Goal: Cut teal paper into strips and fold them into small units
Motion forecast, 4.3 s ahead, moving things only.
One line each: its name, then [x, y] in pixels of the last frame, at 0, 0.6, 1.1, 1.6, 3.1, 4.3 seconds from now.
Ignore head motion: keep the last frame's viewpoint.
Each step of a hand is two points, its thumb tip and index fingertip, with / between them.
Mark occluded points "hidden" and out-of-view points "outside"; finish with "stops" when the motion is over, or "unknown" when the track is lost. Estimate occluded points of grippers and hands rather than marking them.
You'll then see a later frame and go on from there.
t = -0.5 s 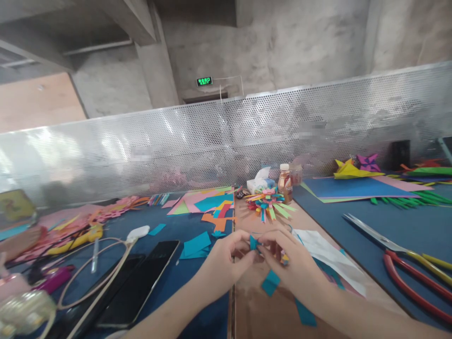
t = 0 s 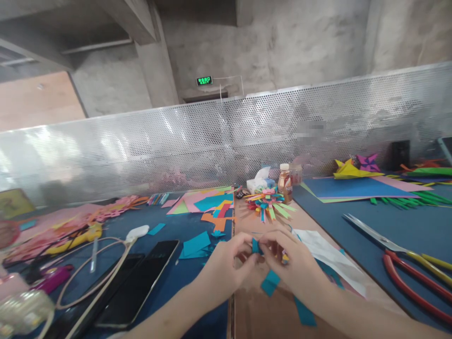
left hand: [258, 256]/[262, 248] [257, 256]/[261, 252] [254, 251]/[262, 245] [249, 245]/[255, 247] [256, 241]/[267, 247] [261, 258]/[268, 277]

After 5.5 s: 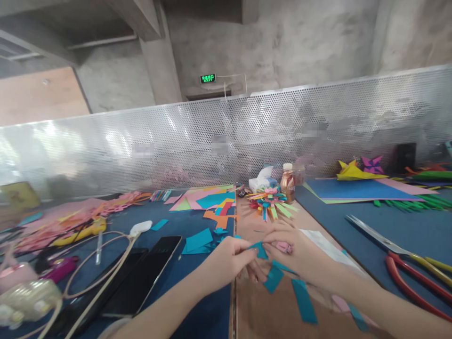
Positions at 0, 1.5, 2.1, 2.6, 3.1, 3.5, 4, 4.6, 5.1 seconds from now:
left hand: [260, 250]/[262, 270] [257, 242]/[264, 262] [257, 243]/[264, 259] [258, 249]/[260, 262] [258, 246]/[261, 250] [257, 251]/[259, 256] [258, 246]/[259, 252] [260, 244]/[261, 254] [255, 235]/[259, 244]
right hand: [266, 242]/[261, 250] [266, 257]/[257, 252] [270, 248]/[253, 245] [263, 245]/[258, 250] [264, 241]/[259, 245] [258, 242]/[257, 248] [257, 238]/[256, 245] [261, 234]/[259, 245] [266, 235]/[264, 241]

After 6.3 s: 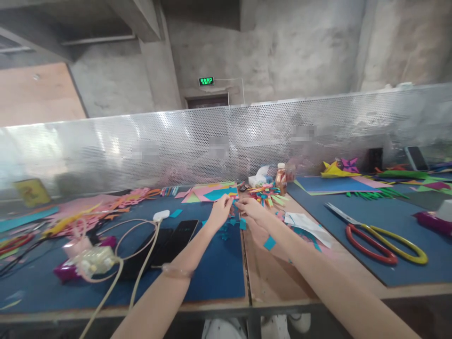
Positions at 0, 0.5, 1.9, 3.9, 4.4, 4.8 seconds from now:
small folded teal paper unit: [235, 201] [234, 201] [229, 210] [229, 210] hidden hidden
teal paper square: [215, 219] [215, 219] [215, 219] hidden [245, 193] [243, 195]
right hand: [233, 202]/[232, 206] [236, 204]/[238, 208] [240, 198]/[235, 199] [248, 209]/[243, 210] [252, 198]/[248, 200] [248, 209]/[247, 191]

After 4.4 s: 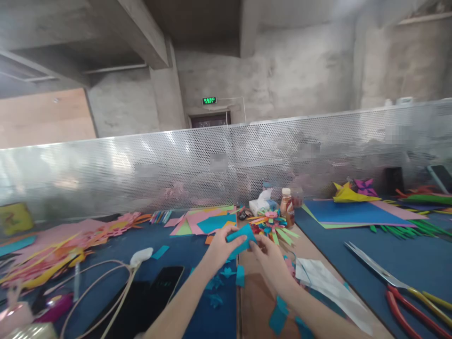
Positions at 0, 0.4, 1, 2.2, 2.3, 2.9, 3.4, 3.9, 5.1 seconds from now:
teal paper square: [240, 239] [238, 241] [248, 242] [250, 242] [249, 242] [251, 243] stops
left hand: [245, 237]/[242, 234] [239, 239]/[243, 241] [244, 249]/[253, 249] [241, 242]/[243, 241] [240, 242]/[244, 240] [240, 241]/[238, 241] stops
right hand: [250, 242]/[246, 243] [245, 256]/[244, 230] [242, 251]/[248, 232] [245, 245]/[250, 245] [245, 245]/[249, 245] [246, 243]/[251, 250] [247, 243]/[248, 251] [247, 241]/[248, 250] [249, 241]/[249, 247]

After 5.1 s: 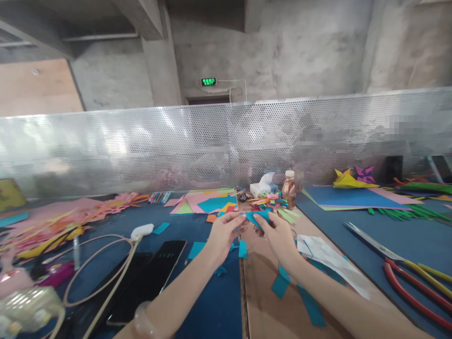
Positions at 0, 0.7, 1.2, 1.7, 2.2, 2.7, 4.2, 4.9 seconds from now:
teal paper square: [258, 218] [258, 218] [256, 218] [257, 219] [257, 218] [257, 217] [280, 235] [277, 236]
left hand: [245, 215]/[245, 215] [245, 215]/[245, 215] [243, 214]/[244, 215] [247, 216]/[247, 217] [246, 215]/[247, 219] [247, 215]/[246, 216] [266, 230]/[266, 238] [265, 233]/[264, 239]
right hand: [255, 215]/[255, 222] [256, 215]/[254, 223] [256, 215]/[256, 224] [256, 216]/[256, 224] [256, 215]/[254, 221] [256, 214]/[255, 221] [275, 230]/[284, 246] [269, 232]/[275, 243]

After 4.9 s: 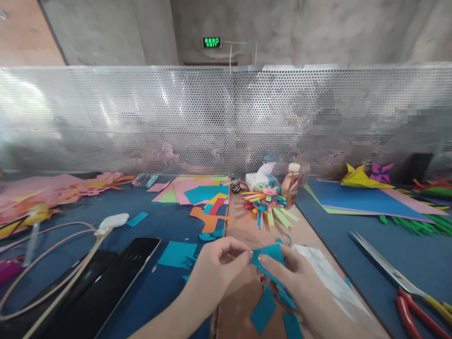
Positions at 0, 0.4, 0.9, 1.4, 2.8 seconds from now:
teal paper square: [268, 258] [271, 263] [266, 262] [258, 252] [240, 235]
left hand: [251, 252]/[250, 257] [253, 258]/[256, 266] [252, 258]/[253, 263] [243, 243]/[243, 247] [236, 232]/[236, 232]
right hand: [257, 253]/[263, 266] [253, 264]/[256, 277] [252, 268]/[258, 289] [256, 263]/[259, 285] [240, 252]/[239, 258]

